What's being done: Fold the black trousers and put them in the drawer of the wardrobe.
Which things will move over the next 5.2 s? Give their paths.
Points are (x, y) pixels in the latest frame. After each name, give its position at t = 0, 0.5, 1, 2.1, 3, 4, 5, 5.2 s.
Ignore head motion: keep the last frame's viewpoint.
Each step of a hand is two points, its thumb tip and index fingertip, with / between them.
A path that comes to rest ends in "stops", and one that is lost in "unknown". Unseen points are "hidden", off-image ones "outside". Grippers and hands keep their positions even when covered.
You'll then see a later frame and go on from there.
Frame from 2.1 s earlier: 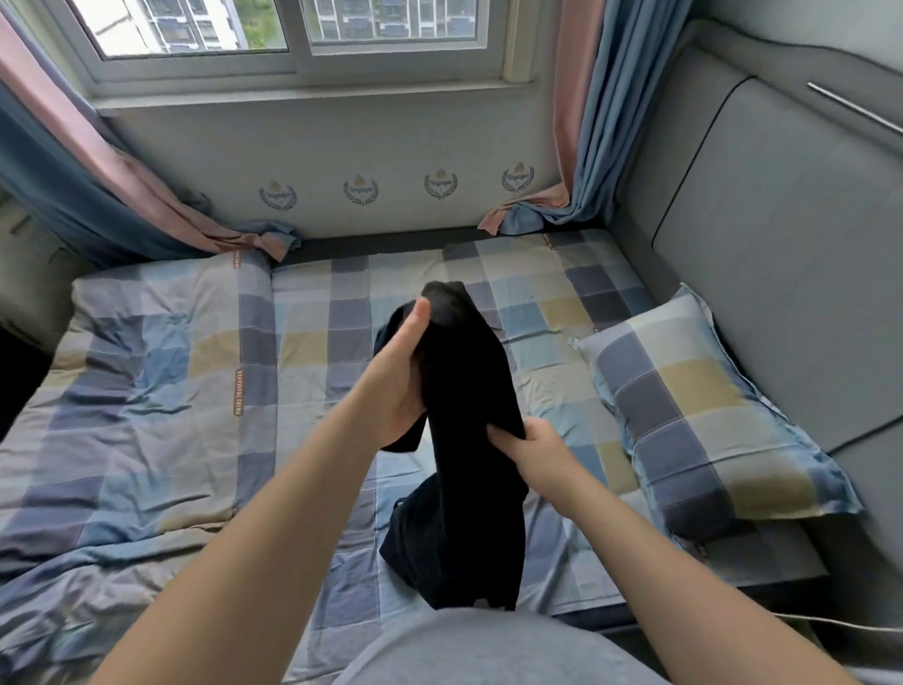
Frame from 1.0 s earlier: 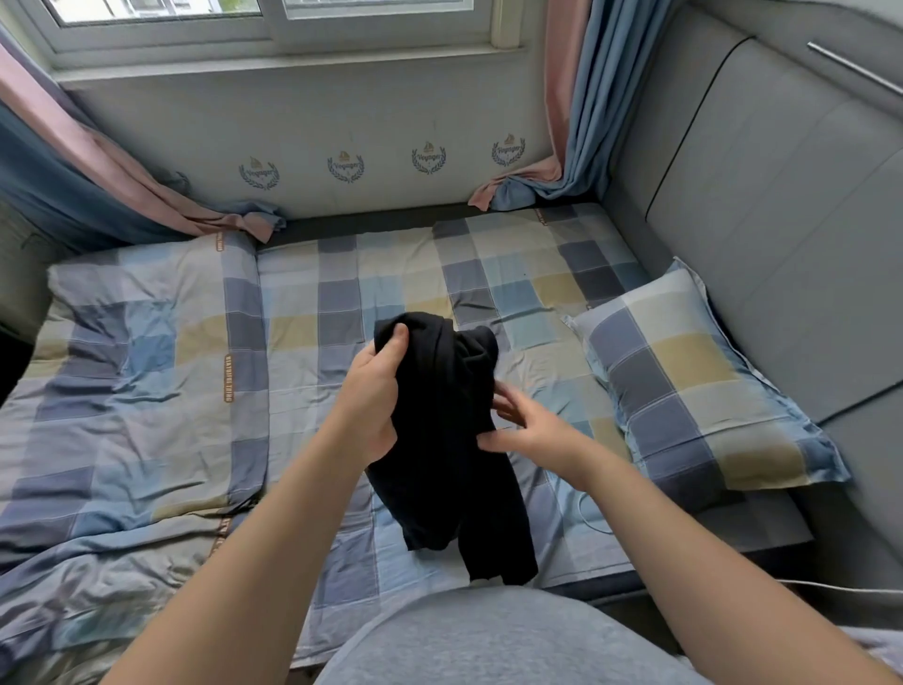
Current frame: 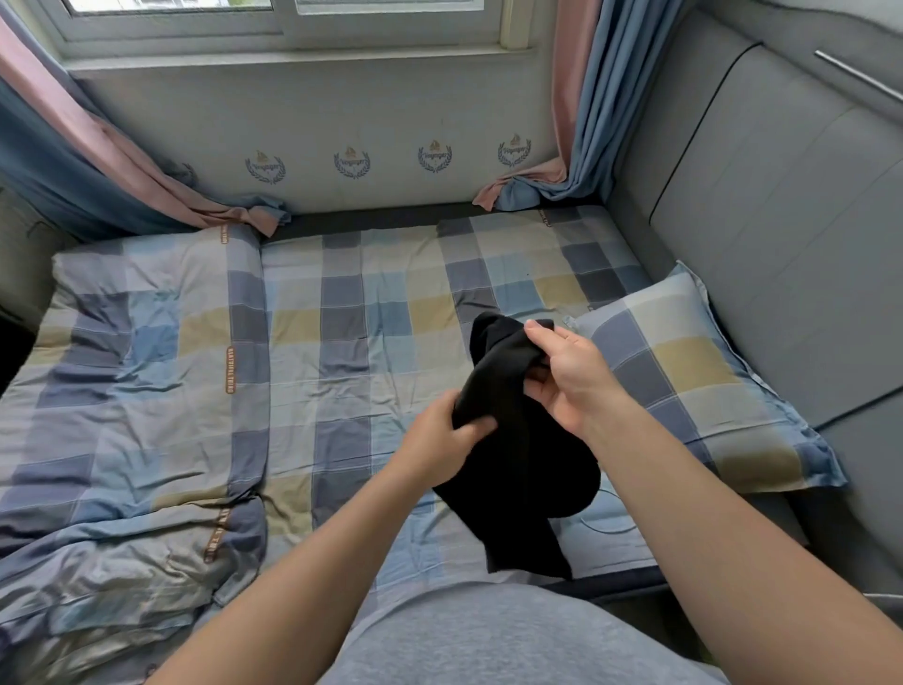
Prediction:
black trousers: (519, 452) (439, 440) (476, 441) (461, 414) (497, 433) (445, 443) (503, 438) (464, 438)
left hand: (495, 421)/(484, 408) (422, 319)/(442, 325) (405, 339)/(404, 377) (421, 305)/(447, 321) (478, 408)/(485, 390) (414, 322)/(443, 347) (417, 362)/(437, 353) (378, 370)/(407, 353)
right hand: (523, 326)/(513, 329) (461, 431)/(480, 371) (535, 359)/(502, 338) (485, 439)/(493, 423) (530, 322)/(508, 321) (477, 432)/(478, 424) (523, 336)/(532, 344) (549, 371)/(541, 374)

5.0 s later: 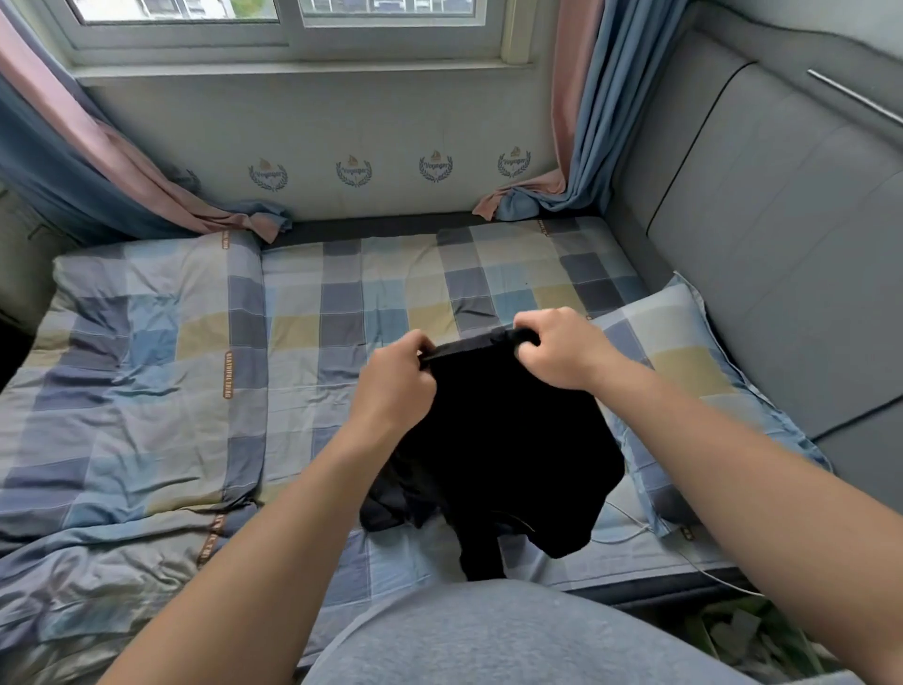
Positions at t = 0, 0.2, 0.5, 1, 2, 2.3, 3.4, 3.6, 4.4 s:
black trousers: (501, 445) (462, 444) (438, 459) (434, 488) (434, 457) (433, 446) (386, 69) (390, 26) outside
left hand: (416, 367)/(436, 359) (377, 375)/(407, 359) (300, 424)/(316, 420) (263, 516)/(267, 505) (289, 469)/(302, 456) (294, 442)/(295, 437) outside outside unknown
right hand: (522, 343)/(530, 351) (547, 379)/(539, 381) (577, 400)/(566, 399) (609, 442)/(607, 431) (567, 439)/(550, 421) (563, 392)/(579, 394) outside outside unknown

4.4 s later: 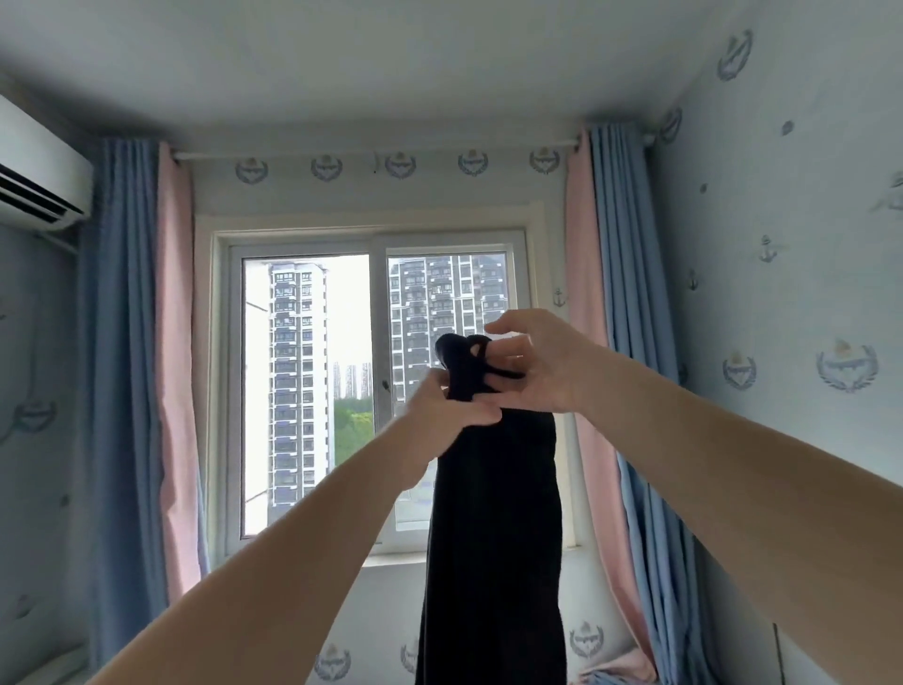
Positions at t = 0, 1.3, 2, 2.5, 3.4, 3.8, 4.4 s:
black trousers: (494, 530) (244, 514) outside hidden outside outside outside
left hand: (497, 418)/(474, 390) (157, 357)/(166, 362) outside unknown
right hand: (481, 340)/(470, 357) (289, 338)/(288, 330) outside unknown

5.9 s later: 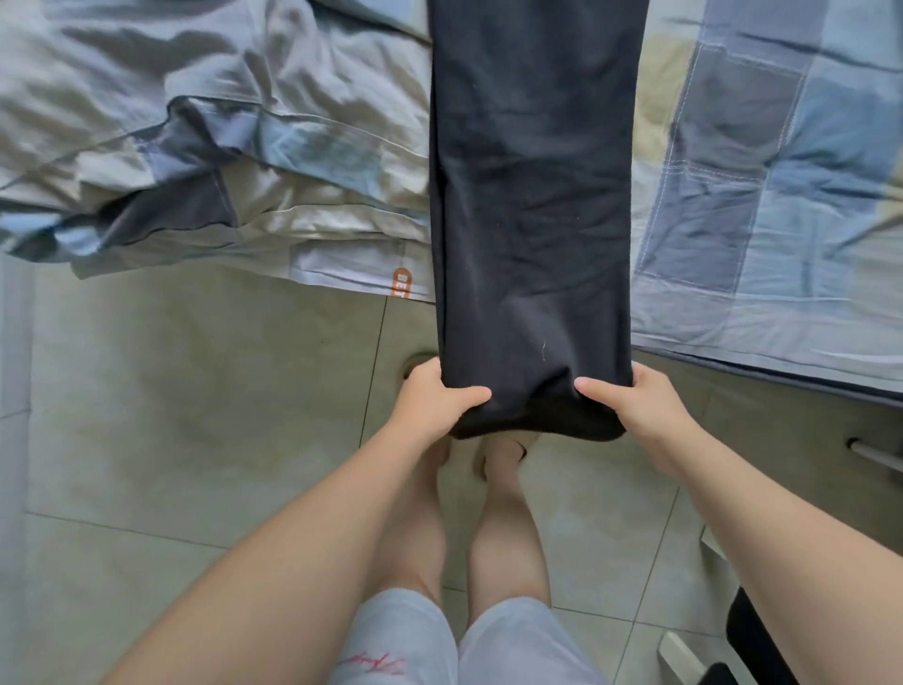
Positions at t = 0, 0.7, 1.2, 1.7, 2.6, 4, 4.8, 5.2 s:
black trousers: (533, 198) (531, 190) (526, 460) outside outside (526, 104) (507, 191) (516, 175)
left hand: (486, 393)/(471, 373) (359, 551)/(355, 523) outside outside outside (459, 120)/(465, 140) (435, 335)/(406, 315) (429, 358)/(423, 355)
right hand: (575, 384)/(580, 374) (600, 602)/(601, 583) outside outside outside (622, 106)/(603, 121) (532, 352)/(538, 349) (560, 362)/(559, 363)

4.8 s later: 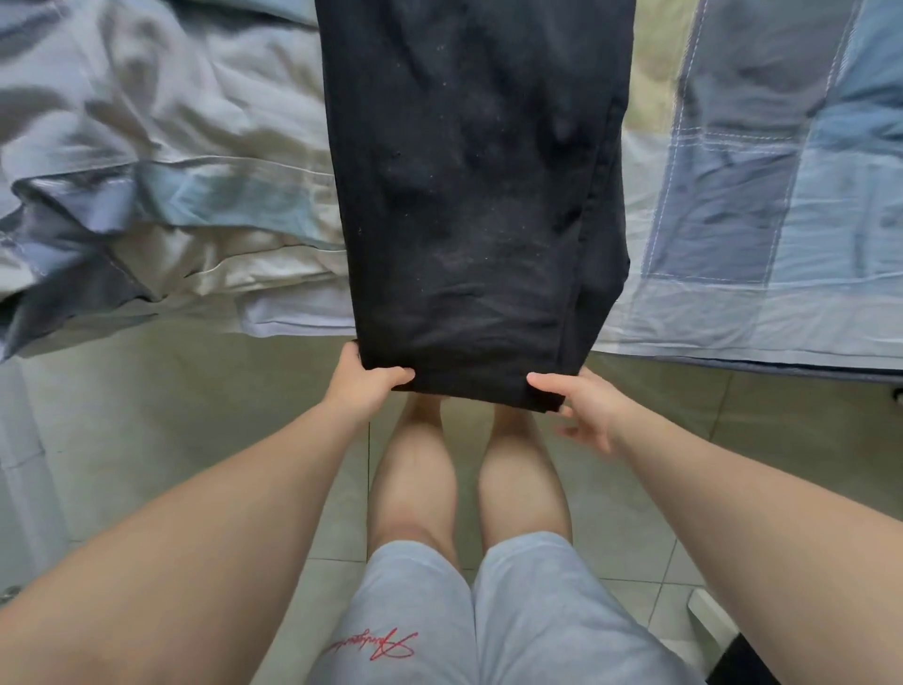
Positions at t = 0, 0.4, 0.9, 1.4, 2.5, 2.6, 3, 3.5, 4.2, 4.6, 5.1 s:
black trousers: (477, 191) (481, 183) (515, 97) outside outside outside (500, 9) (533, 295) outside hidden hidden
left hand: (414, 374)/(382, 348) (404, 420)/(400, 411) (358, 372)/(367, 410) outside outside outside outside (449, 233)/(401, 236) unknown
right hand: (526, 380)/(534, 368) (555, 404)/(556, 399) (710, 361)/(685, 357) outside outside outside outside/(602, 2) (642, 254)/(622, 283) unknown

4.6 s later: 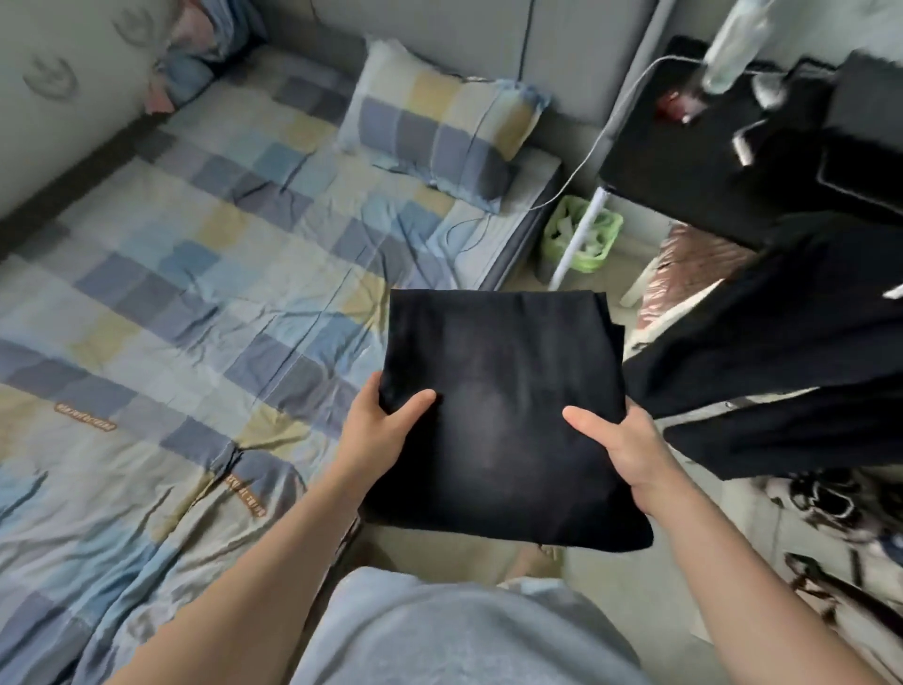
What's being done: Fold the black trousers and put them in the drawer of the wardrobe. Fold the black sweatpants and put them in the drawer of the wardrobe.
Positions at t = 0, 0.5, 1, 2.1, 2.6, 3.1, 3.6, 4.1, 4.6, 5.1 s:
black trousers: (501, 417) outside outside outside outside outside outside stops
left hand: (431, 397)/(416, 378) outside/(893, 324) outside outside outside outside outside outside outside outside
right hand: (565, 414)/(569, 391) outside outside outside outside outside outside outside outside outside

